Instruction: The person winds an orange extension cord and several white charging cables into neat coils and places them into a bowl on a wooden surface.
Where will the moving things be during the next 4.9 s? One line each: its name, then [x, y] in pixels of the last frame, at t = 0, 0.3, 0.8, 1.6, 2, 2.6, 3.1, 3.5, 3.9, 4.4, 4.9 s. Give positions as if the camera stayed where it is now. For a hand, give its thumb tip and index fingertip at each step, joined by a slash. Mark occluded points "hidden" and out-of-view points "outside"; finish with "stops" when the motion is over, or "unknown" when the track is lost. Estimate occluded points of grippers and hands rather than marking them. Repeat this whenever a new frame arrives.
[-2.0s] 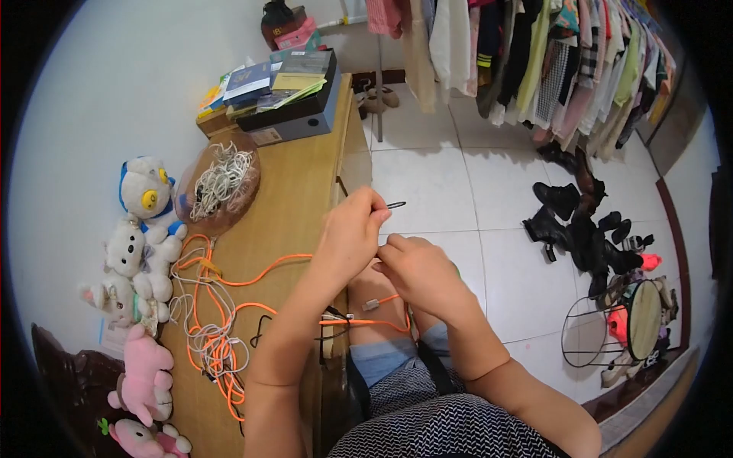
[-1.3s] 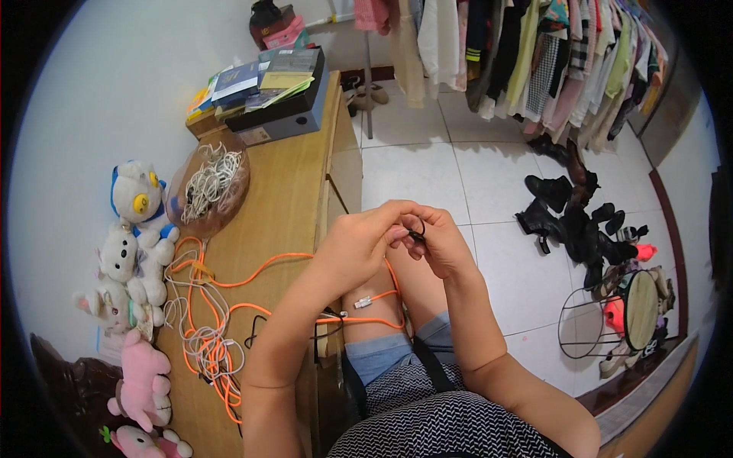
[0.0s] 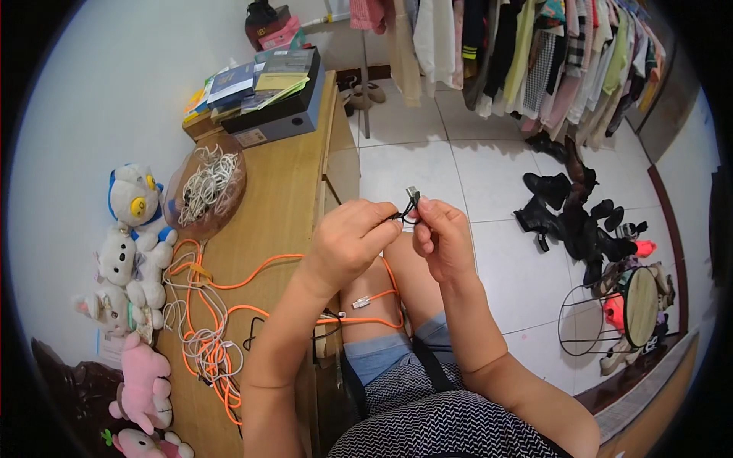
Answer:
short black cable: [408, 212] [410, 221] [220, 155] hidden hidden hidden hidden hidden hidden hidden hidden
long orange cable: [261, 268] [261, 268] [261, 268] [282, 281] [277, 208] [274, 260] [336, 222] [264, 186] [206, 214] [184, 206] [289, 217]
left hand: [385, 224]/[394, 222] [392, 237]/[397, 233] [218, 153]/[219, 144] [290, 278]/[276, 273] [156, 253]/[152, 250] [300, 236]/[274, 227] [236, 179]/[240, 188] [248, 176]/[280, 172] [211, 183]/[236, 183] [186, 190]/[211, 178] [363, 210]/[370, 199]
right hand: [418, 206]/[413, 217] [424, 203]/[414, 187] [439, 196]/[438, 200] [329, 284]/[328, 276] [546, 151]/[539, 164] [323, 255]/[312, 213] [486, 148]/[477, 145] [316, 217]/[305, 234] [290, 240]/[297, 220] [298, 244]/[308, 245] [338, 168]/[334, 159]

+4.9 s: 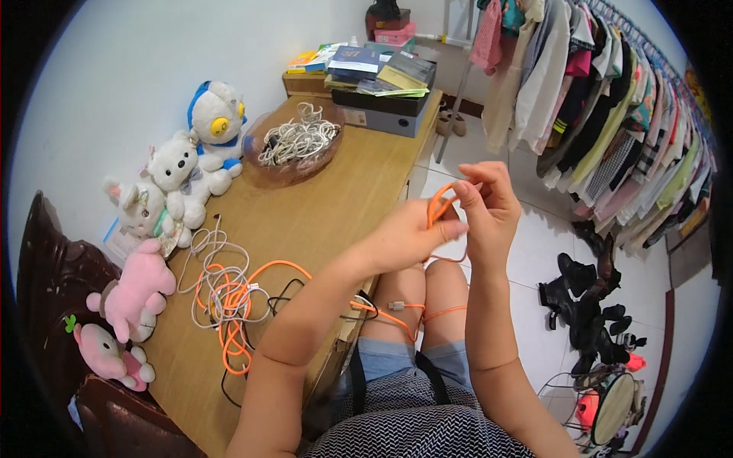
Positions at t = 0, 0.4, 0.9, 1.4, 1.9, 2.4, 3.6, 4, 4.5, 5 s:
long orange cable: [439, 204] [416, 166] [327, 128] [430, 208] [418, 169] [336, 145] [376, 178] [423, 197] [364, 154] [369, 154]
left hand: [467, 225]/[466, 219] [416, 163]/[423, 160] [334, 127]/[354, 141] [444, 241]/[444, 226] [433, 185]/[435, 192] [342, 134]/[366, 147] [385, 151]/[392, 165] [450, 236]/[439, 195] [389, 154]/[389, 153] [396, 158]/[390, 148]
right hand: [462, 183]/[460, 175] [438, 218]/[426, 215] [427, 243]/[429, 247] [440, 196]/[450, 166] [511, 150]/[511, 142] [406, 260]/[406, 264] [396, 274]/[392, 266] [454, 233]/[465, 223] [404, 262]/[393, 273] [435, 261]/[441, 256]

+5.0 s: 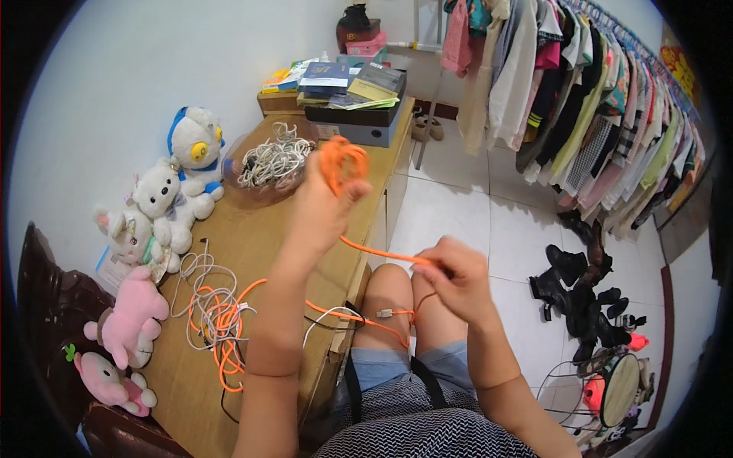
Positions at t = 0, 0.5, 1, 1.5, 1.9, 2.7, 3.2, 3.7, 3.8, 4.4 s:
long orange cable: [341, 167] [383, 188] [289, 162] [432, 240] [377, 194] [432, 241] [421, 217] [400, 209] [406, 218] [400, 235]
left hand: [366, 170]/[361, 160] [405, 205]/[402, 198] [320, 163]/[320, 152] [442, 267]/[450, 237] [397, 190]/[367, 173] [414, 219]/[411, 215] [426, 216]/[419, 197] [411, 204]/[412, 182] [411, 207]/[420, 190] [389, 202]/[424, 205]
right hand: [415, 266]/[421, 260] [419, 227]/[407, 235] [414, 270]/[410, 269] [448, 196]/[444, 187] [394, 279]/[388, 269] [437, 203]/[432, 221] [427, 239]/[423, 239] [442, 242]/[440, 223] [435, 238]/[434, 217] [433, 243]/[431, 234]

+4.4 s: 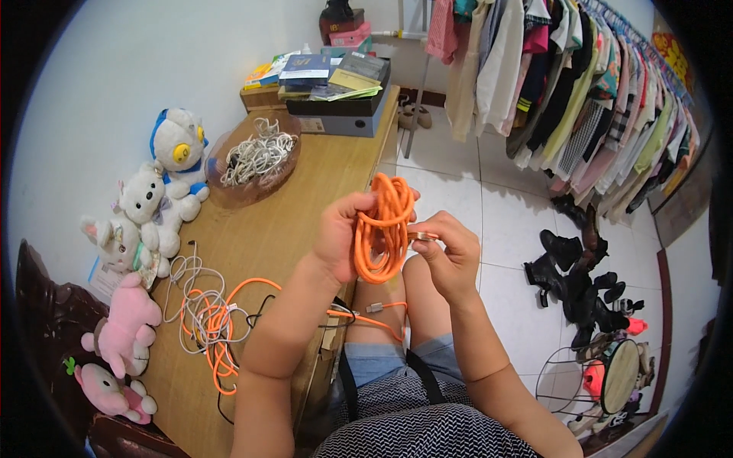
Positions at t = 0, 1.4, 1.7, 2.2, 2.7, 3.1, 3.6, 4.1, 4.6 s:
long orange cable: [384, 229] [401, 224] [402, 227] [402, 230] [395, 229] [408, 215] [261, 107] [266, 129] [260, 128]
left hand: [371, 195]/[408, 197] [396, 198]/[393, 201] [397, 194]/[399, 187] [409, 211]/[414, 210] [400, 204]/[408, 204] [407, 208]/[408, 207] [272, 118]/[260, 115] [250, 150]/[249, 143] [223, 312]/[209, 304]
right hand: [418, 236]/[416, 226] [417, 215]/[404, 209] [426, 214]/[424, 186] [434, 215]/[429, 198] [407, 218]/[410, 202] [419, 212]/[425, 211] [404, 212]/[402, 204] [373, 237]/[370, 238] [312, 300]/[315, 293]

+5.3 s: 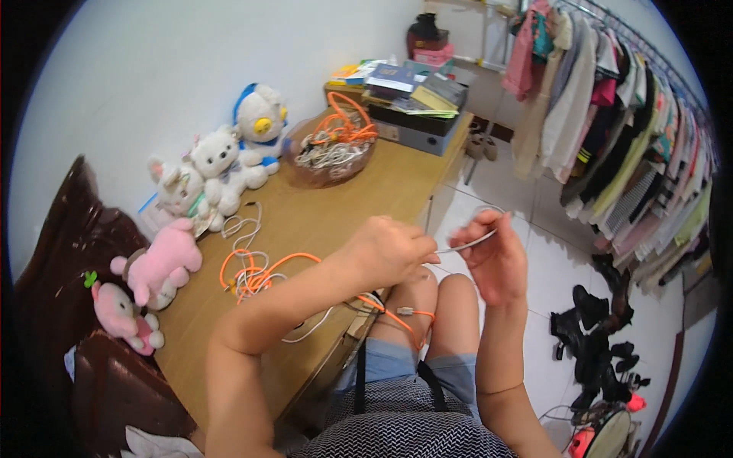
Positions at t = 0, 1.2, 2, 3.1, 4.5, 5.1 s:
grey-white charging cable: [458, 247] [449, 216] [387, 219] [464, 238] [421, 185] [312, 168]
left hand: [432, 262]/[426, 252] [433, 215]/[426, 217] [369, 139]/[376, 147] [470, 252]/[466, 242] [416, 166]/[437, 184] [282, 131]/[306, 145]
right hand: [511, 215]/[481, 218] [465, 230]/[451, 239] [429, 260]/[429, 260] [484, 227]/[485, 227] [458, 246]/[442, 255] [379, 254]/[385, 263]

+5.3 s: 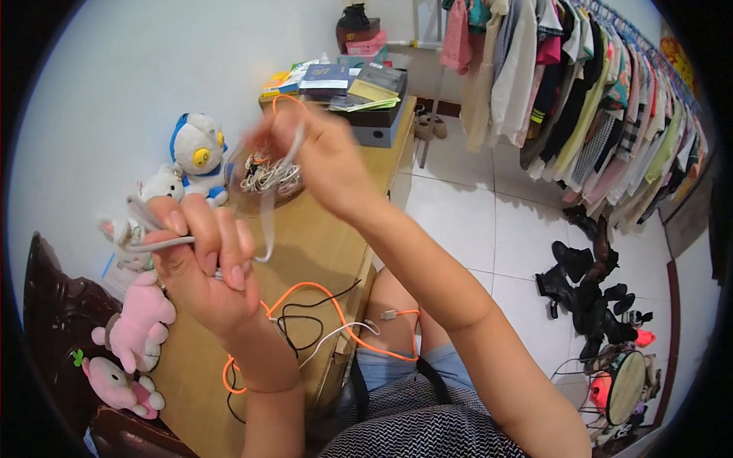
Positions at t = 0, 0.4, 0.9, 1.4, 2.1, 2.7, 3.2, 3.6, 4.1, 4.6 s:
grey-white charging cable: [172, 240] [212, 201] [145, 253] [290, 162] [443, 255] [405, 204] [416, 217] [412, 203] [446, 249] [410, 232]
left hand: [144, 232]/[185, 225] [190, 170]/[218, 163] [99, 255]/[118, 229] [311, 164]/[314, 166] [453, 282]/[445, 266] [416, 203]/[430, 205] [429, 243]/[411, 218] [421, 215]/[413, 205] [417, 235]/[423, 233] [400, 228]/[403, 218]
right hand: [290, 136]/[278, 145] [421, 166]/[418, 155] [466, 196]/[465, 206] [462, 236]/[466, 237] [450, 221]/[456, 220] [423, 242]/[412, 251] [446, 246]/[454, 241] [424, 250]/[420, 243] [437, 212]/[442, 206] [427, 238]/[425, 233]

